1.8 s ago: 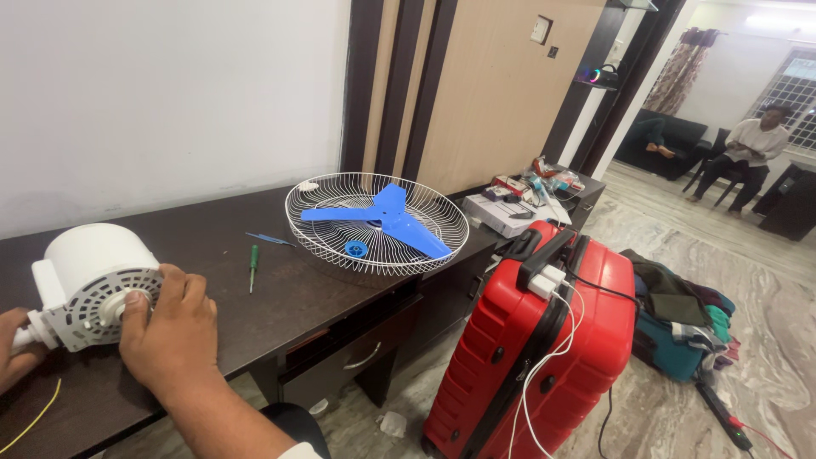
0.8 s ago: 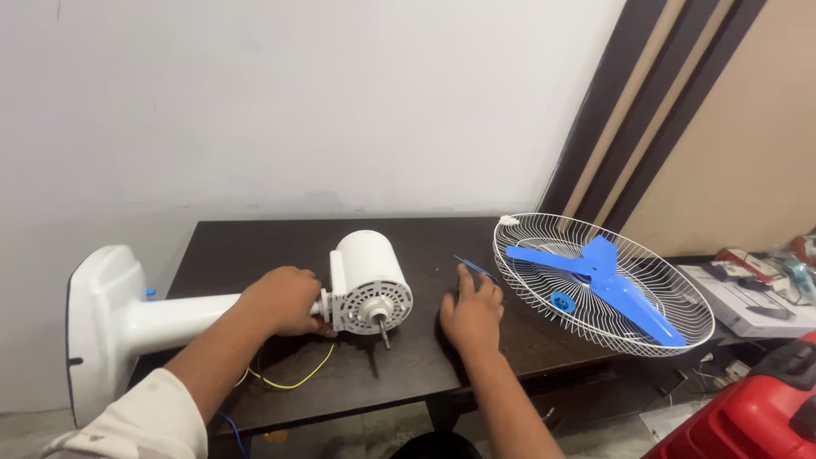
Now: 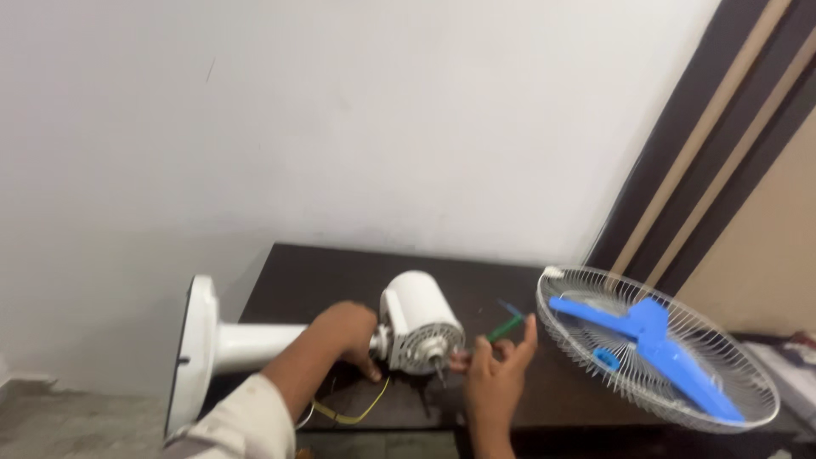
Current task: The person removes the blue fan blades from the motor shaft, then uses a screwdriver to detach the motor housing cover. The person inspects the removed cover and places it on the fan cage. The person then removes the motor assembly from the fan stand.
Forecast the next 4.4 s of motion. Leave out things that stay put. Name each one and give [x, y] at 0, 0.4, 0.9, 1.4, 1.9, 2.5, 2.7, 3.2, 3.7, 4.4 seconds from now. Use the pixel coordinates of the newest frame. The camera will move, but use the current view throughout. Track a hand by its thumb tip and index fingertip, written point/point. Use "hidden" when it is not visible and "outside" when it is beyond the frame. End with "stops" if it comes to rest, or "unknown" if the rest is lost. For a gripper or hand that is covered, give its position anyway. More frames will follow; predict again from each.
white fan stand with motor: [296, 340] [291, 339] [289, 337] [291, 338] [289, 336] [291, 330] [298, 327] [359, 296] [379, 294] [381, 292]
green-handled screwdriver: [495, 335] [440, 319] [429, 339] [430, 341] [428, 351] [431, 333] [426, 319] [482, 356] [479, 352] [490, 329]
left hand: [372, 383]/[363, 345] [367, 377]/[372, 288] [361, 350]/[386, 278] [357, 344]/[382, 278] [355, 342]/[378, 276] [359, 338]/[378, 274] [369, 335]/[385, 274] [421, 321]/[442, 272] [441, 338]/[452, 308] [459, 337]/[448, 311]
right hand: [480, 341]/[524, 315] [438, 330]/[461, 309] [420, 340]/[460, 317] [417, 339]/[454, 327] [412, 341]/[434, 344] [416, 331]/[436, 330] [420, 322]/[440, 319] [468, 344]/[486, 359] [475, 352]/[486, 355] [494, 333]/[498, 328]

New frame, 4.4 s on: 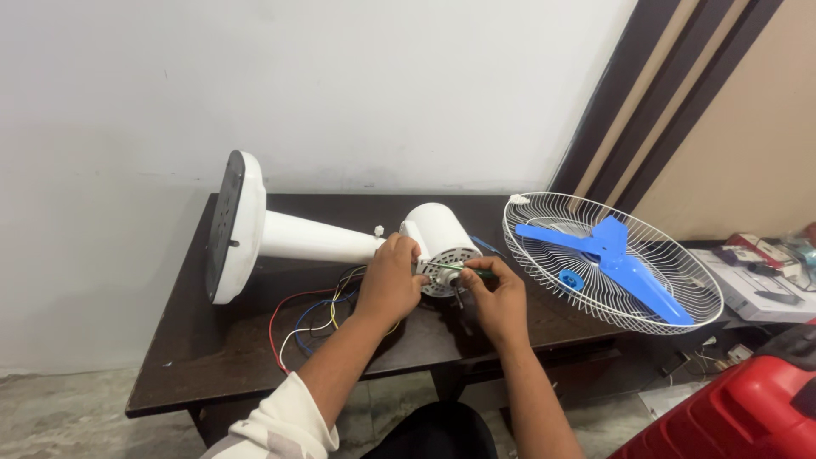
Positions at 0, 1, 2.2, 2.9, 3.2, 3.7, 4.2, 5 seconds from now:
green-handled screwdriver: [459, 269] [454, 316] [451, 322] [488, 321] [491, 321] [494, 311] [487, 317] [478, 316]
round white vented motor cover: [447, 273] [447, 273] [447, 273] [447, 273] [447, 273] [467, 290] stops
left hand: [428, 281]/[415, 256] [414, 295]/[423, 275] [412, 311]/[418, 289] [409, 293]/[409, 291] [399, 280]/[389, 265] [466, 312]/[470, 260] [460, 306]/[468, 263] [461, 307]/[466, 261]
right hand: [463, 273]/[466, 267] [452, 317]/[463, 318] [456, 328]/[464, 323] [492, 326]/[491, 319] [492, 323]/[495, 316] [500, 316]/[496, 310] [492, 325]/[490, 318] [477, 316]/[479, 318]

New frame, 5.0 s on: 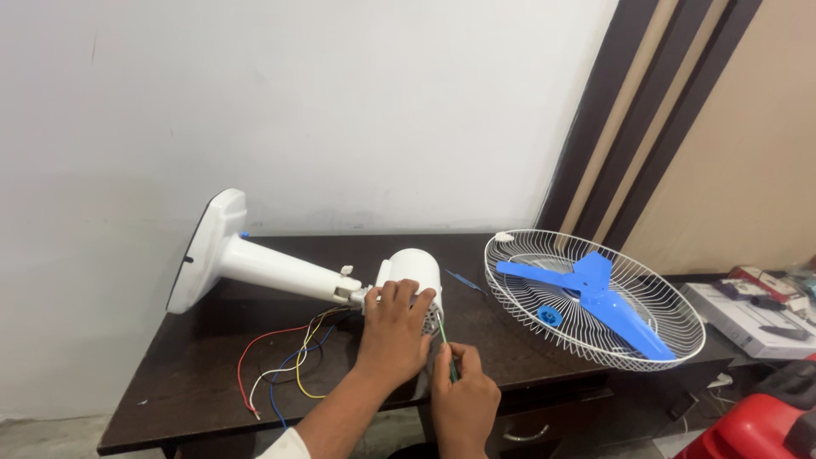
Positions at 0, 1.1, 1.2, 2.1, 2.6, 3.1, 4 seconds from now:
green-handled screwdriver: [446, 347] [457, 337] [463, 342] [463, 365] [463, 364] [460, 370] [444, 377]
round white vented motor cover: [428, 317] [429, 328] [432, 327] [414, 322] [416, 319] [415, 324] [411, 326]
left hand: [429, 338]/[432, 291] [425, 338]/[429, 302] [429, 342]/[429, 300] [392, 320]/[380, 316] [396, 323]/[381, 329] [391, 320]/[384, 328] [373, 331]/[377, 323]
right hand: [444, 347]/[448, 349] [457, 344]/[459, 337] [454, 345]/[458, 338] [456, 363]/[463, 353] [455, 363]/[465, 353] [451, 366]/[461, 356] [438, 376]/[450, 367]

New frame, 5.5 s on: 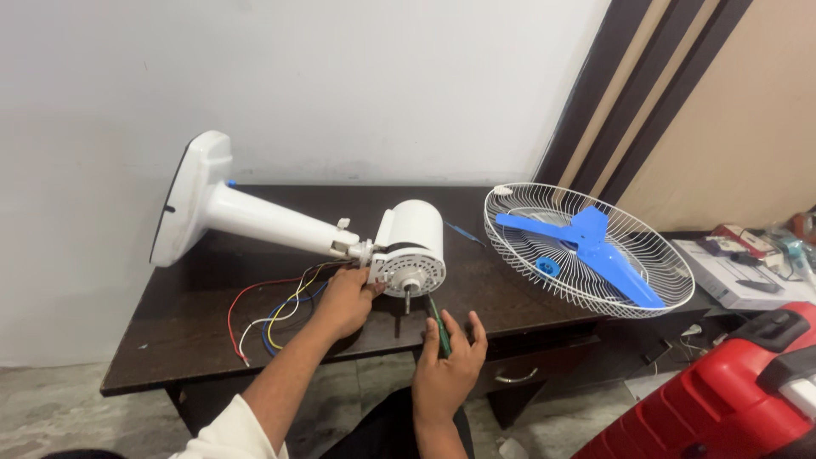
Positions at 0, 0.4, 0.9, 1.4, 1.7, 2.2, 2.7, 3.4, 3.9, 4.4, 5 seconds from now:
green-handled screwdriver: [440, 325] [438, 325] [467, 282] [471, 291] [448, 315] [440, 324] [443, 326] [466, 290] [465, 284] [472, 285] [473, 288]
right hand: [431, 321]/[444, 313] [432, 313]/[434, 314] [450, 271]/[452, 286] [461, 280]/[458, 287] [439, 310]/[448, 306] [433, 319]/[441, 313] [435, 315]/[441, 315] [451, 283]/[452, 294] [450, 278]/[450, 288] [468, 274]/[457, 275] [444, 281]/[446, 286]

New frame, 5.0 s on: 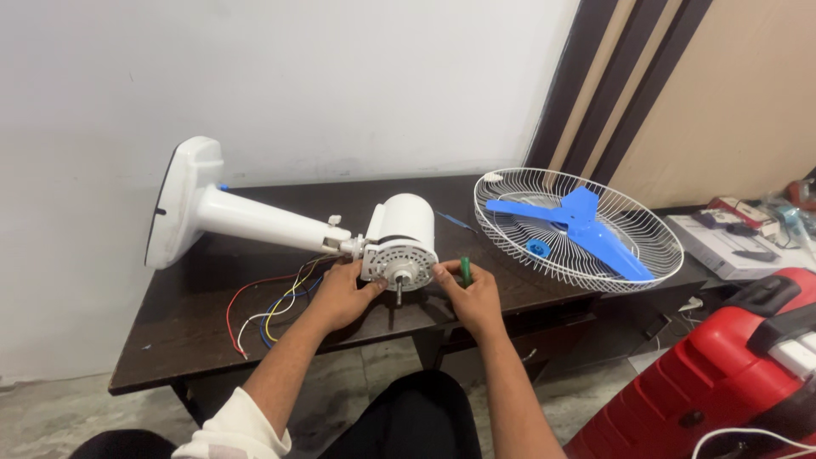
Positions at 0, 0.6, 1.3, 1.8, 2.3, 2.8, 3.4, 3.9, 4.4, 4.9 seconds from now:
green-handled screwdriver: [465, 274] [456, 279] [452, 284] [434, 280] [440, 293] [449, 299] [447, 298] [448, 295] stops
round white vented motor cover: [400, 266] [404, 269] [396, 275] [395, 274] [400, 278] [407, 282] [404, 282] [404, 281] [403, 290] [401, 303]
left hand: [384, 285]/[379, 270] [382, 280]/[378, 269] [372, 279]/[373, 267] [371, 282]/[373, 271] [376, 287]/[374, 275] [385, 293]/[379, 275] [384, 292]/[377, 278] [381, 288]/[377, 277] [380, 295]/[376, 276] [371, 283]/[367, 291]
right hand: [437, 269]/[439, 274] [434, 276]/[442, 279] [416, 296]/[438, 262] [378, 317]/[440, 252] [388, 303]/[428, 286] [403, 303]/[420, 284] [409, 301]/[419, 289] [410, 302]/[418, 294] [413, 300]/[420, 292] [419, 302]/[423, 280]

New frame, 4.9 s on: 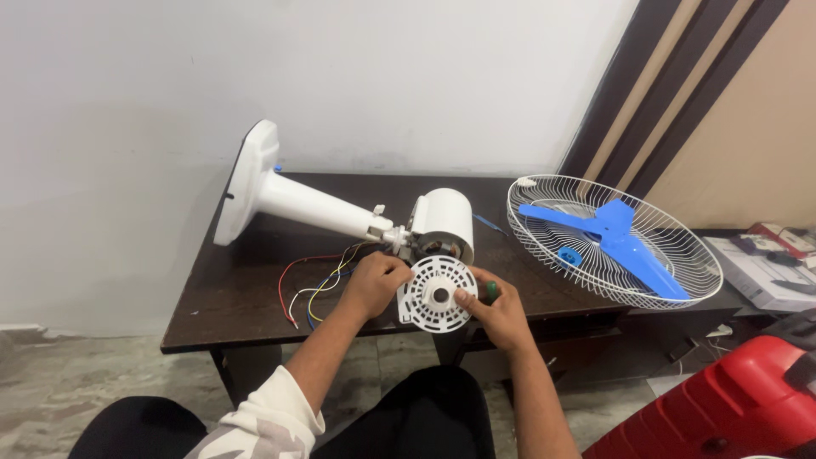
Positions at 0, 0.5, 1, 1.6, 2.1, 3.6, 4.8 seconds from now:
green-handled screwdriver: [491, 292] [441, 332] [472, 296] [496, 268] [485, 283] stops
round white vented motor cover: [439, 295] [387, 345] [373, 371] [360, 395] [332, 384] [346, 391] [319, 411]
left hand: [411, 272]/[406, 279] [365, 329]/[398, 320] [333, 380]/[370, 372] [323, 382]/[355, 368] [306, 380]/[326, 356] [328, 408]/[347, 369] [304, 393]/[333, 385]
right hand: [456, 295]/[460, 274] [423, 320]/[413, 303] [402, 305]/[390, 321] [496, 277]/[502, 265] [374, 365]/[382, 355] [344, 406]/[332, 403] [311, 433]/[328, 409]

